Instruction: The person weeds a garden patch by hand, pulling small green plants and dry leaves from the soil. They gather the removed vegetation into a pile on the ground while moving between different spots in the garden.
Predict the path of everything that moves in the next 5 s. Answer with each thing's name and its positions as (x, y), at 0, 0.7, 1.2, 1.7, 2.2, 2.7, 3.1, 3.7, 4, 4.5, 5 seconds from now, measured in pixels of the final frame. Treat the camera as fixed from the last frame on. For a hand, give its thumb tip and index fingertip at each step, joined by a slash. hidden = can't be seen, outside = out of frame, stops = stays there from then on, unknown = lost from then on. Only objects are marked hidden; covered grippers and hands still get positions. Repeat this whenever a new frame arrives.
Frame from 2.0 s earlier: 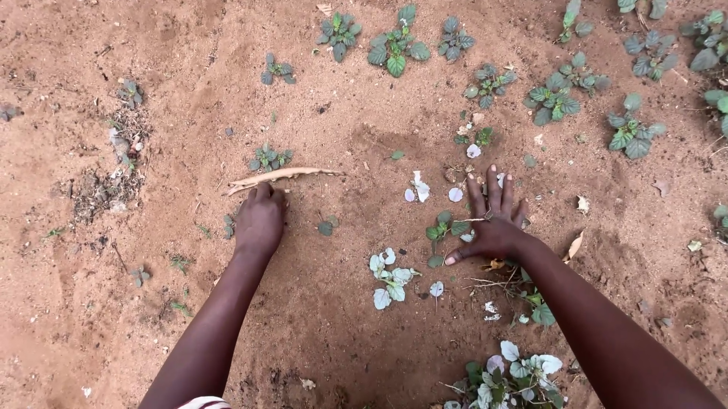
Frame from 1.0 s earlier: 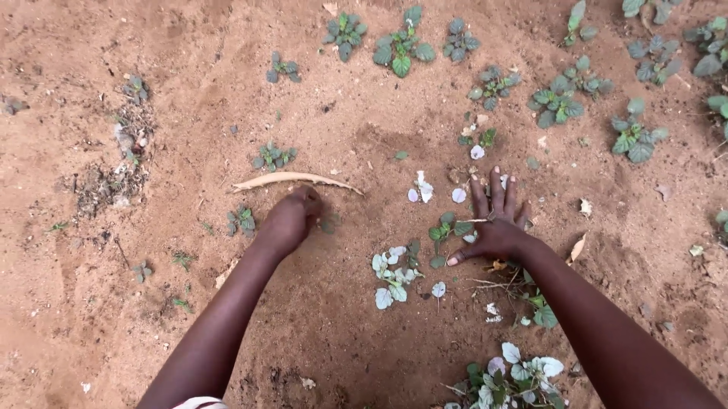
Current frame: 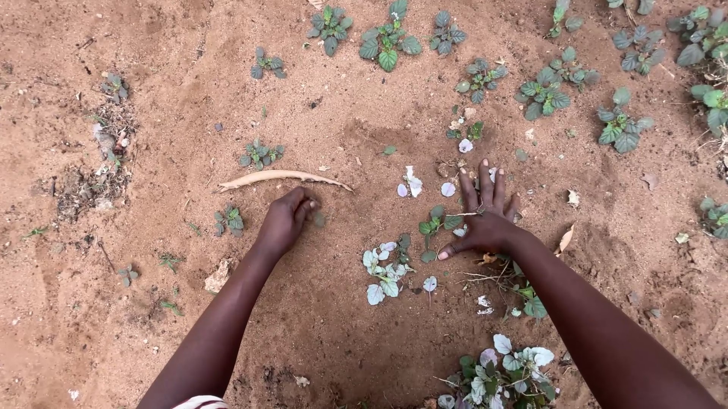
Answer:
small weed with purple undersides: (229, 220) (225, 216) (232, 231) (444, 193) stops
small gray-green rosette weed: (260, 155) (260, 155) (260, 155) (260, 155) (260, 155) (260, 150) (259, 151) (267, 148) (268, 143) (416, 204) (444, 188)
left hand: (315, 206)/(319, 204) (229, 222)/(222, 218) (237, 234)/(236, 235) (224, 224)/(216, 211) (190, 264)/(192, 264) (255, 145)/(255, 145) (253, 160)/(257, 159) (271, 151)/(275, 147) (272, 148)/(273, 145) (400, 190)/(412, 168) (416, 126)/(411, 130)

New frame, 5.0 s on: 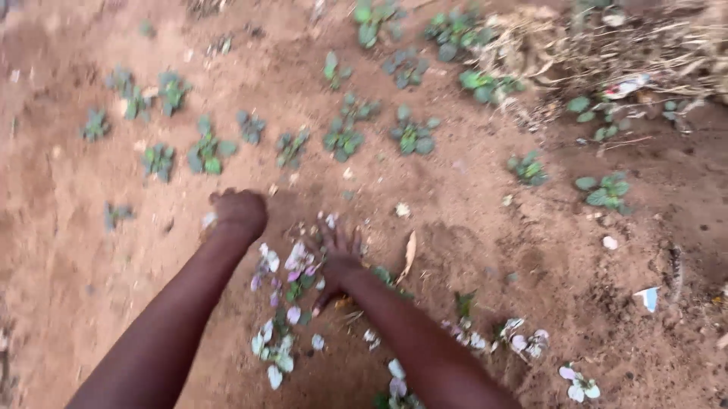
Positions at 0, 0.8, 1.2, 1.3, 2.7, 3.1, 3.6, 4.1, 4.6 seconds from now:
leafy green weed: (342, 139) (334, 147) (334, 158) (332, 159) hidden hidden hidden hidden hidden
gray-purple leaved weed: (250, 126) (250, 126) (250, 126) (250, 126) (243, 136) (238, 146) (240, 151) (320, 193) (320, 193)
large bright green weed: (208, 150) (208, 150) (208, 150) (208, 150) (208, 150) (208, 150) (208, 150) (194, 160) (199, 172)
left hand: (249, 214)/(250, 217) (336, 187)/(355, 157) (336, 167)/(327, 159) (331, 174)/(325, 156) (261, 165)/(267, 139) (247, 157)/(235, 149) (246, 155)/(247, 165) (227, 171)/(227, 146) (206, 176)/(192, 179)
right hand: (308, 315)/(303, 241) (326, 321)/(304, 241) (317, 323)/(304, 245) stops

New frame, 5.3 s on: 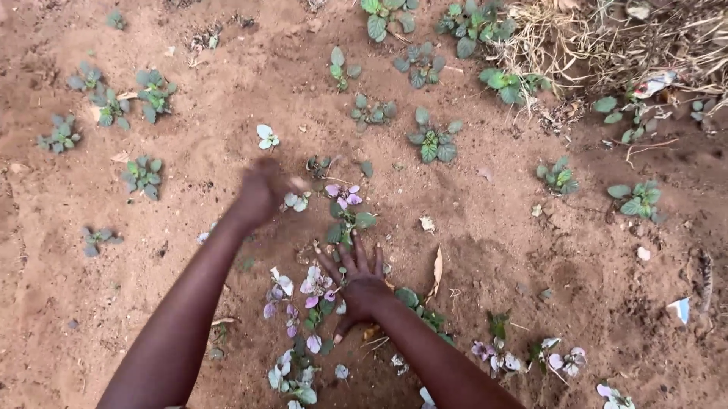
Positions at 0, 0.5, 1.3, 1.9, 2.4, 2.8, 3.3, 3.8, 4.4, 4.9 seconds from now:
large bright green weed: (348, 224) (355, 206) stops
medium green rosette weed: (142, 175) (142, 175) (135, 175) (145, 190) (133, 206) (140, 186) (278, 146) (278, 155) stops
tiny gray-leaved weed: (99, 239) (99, 239) (99, 239) (99, 239) (86, 235) (121, 199) hidden hidden hidden hidden
broad-leaved green weed: (433, 137) (433, 137) (433, 137) (433, 137) (433, 137) (433, 137) (433, 137) (437, 108) (429, 113) (377, 78)
sparse green weed: (372, 111) (372, 111) (372, 111) (372, 111) (372, 111) (372, 111) (372, 111) (372, 111) (372, 111) (382, 98)
left hand: (292, 185)/(282, 166) (240, 151)/(242, 154) (156, 176)/(139, 184) (131, 212)/(102, 182) (95, 236)/(97, 241) (142, 200)/(141, 207) (303, 163)/(301, 154) (414, 156)/(447, 134) (430, 132)/(430, 127) (387, 120)/(398, 95)
right hand: (340, 336)/(319, 249) (334, 335)/(321, 245) (341, 336)/(320, 246) (342, 333)/(321, 244) (341, 330)/(321, 244) (342, 332)/(323, 245) (342, 326)/(328, 240) (342, 322)/(332, 248) (346, 325)/(332, 250) (342, 328)/(329, 243)

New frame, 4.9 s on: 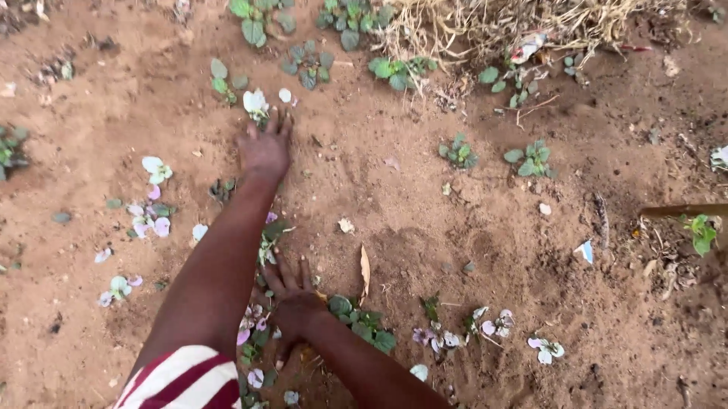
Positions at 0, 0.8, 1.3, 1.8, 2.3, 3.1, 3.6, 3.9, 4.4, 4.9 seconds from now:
broad-leaved green weed: (257, 105) (308, 153) (311, 185) stops
sparse green weed: (267, 123) (306, 160) (319, 175) (319, 175) hidden hidden hidden hidden hidden hidden
compact green weed: (457, 152) (457, 152) (457, 152) (457, 152) (457, 152) (471, 149) (470, 147) (506, 129) (500, 112) (500, 112)
left hand: (278, 144)/(284, 117) (310, 175)/(318, 170) (262, 148)/(259, 146) (295, 145)/(300, 156) (268, 268)/(270, 225) (259, 253)/(266, 223) (251, 254)/(267, 226) (255, 253)/(268, 226) (246, 257)/(256, 228) (239, 255)/(251, 227)
right hand: (283, 369)/(249, 286) (284, 370)/(249, 287) (284, 365)/(274, 309) (288, 365)/(253, 283) (290, 358)/(261, 281) (443, 166)/(444, 147) (467, 160)/(463, 162) (508, 138)/(498, 150) (531, 160)/(526, 160) (532, 160)/(526, 155)

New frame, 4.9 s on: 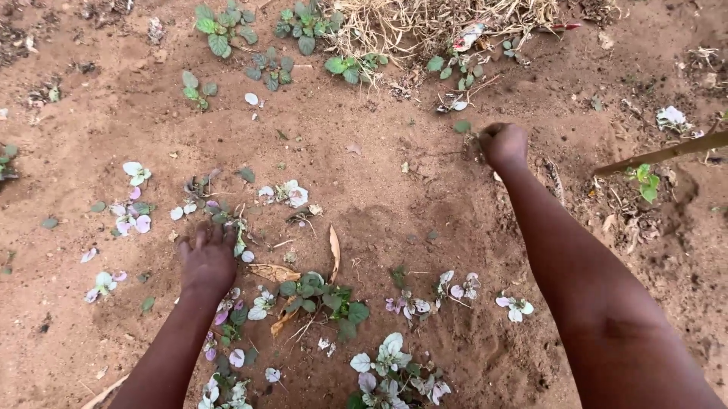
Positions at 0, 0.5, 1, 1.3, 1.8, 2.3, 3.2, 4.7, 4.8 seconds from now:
green oval-leaved weed: (472, 136) (468, 124) (488, 143) (474, 152) (474, 152) (480, 145) (301, 101) stops
left hand: (219, 254)/(230, 229) (223, 252)/(231, 228) (214, 257)/(226, 230) (221, 259)/(229, 232) (228, 268)/(230, 235) (241, 273)/(233, 242) outside (78, 204)/(94, 164) (112, 224)/(135, 196)
right hand: (484, 143)/(478, 140) (472, 137)/(471, 130) (491, 119)/(495, 131) (474, 145)/(479, 141) (483, 142)/(486, 139) (500, 119)/(502, 116) outside outside outside

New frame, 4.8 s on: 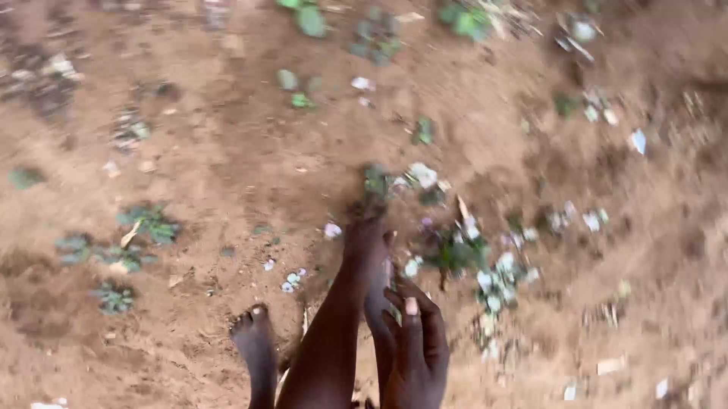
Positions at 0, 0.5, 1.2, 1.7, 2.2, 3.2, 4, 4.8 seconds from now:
broad-leaved green weed: (420, 177) (420, 177) (569, 264) (524, 275) hidden hidden hidden hidden
pale-leaved weed sprig: (495, 314) (495, 314) (495, 314) (495, 314) (495, 314) (522, 275) stops
dark green weed clump with roots: (455, 250) (455, 250) (607, 298) (577, 288) stops
left hand: (383, 230)/(381, 201) (395, 166)/(372, 127) (552, 279)/(570, 262) (468, 248)/(474, 220) (550, 271)/(561, 265) (516, 290)/(530, 260) (414, 231)/(409, 219) (452, 179)/(433, 156)
right hand: (414, 306)/(401, 284) (449, 360)/(439, 350) (546, 365)/(536, 355) (525, 362)/(522, 351) (536, 364)/(524, 353) (542, 362)/(530, 350) (537, 361)/(524, 352) (522, 358)/(512, 349)

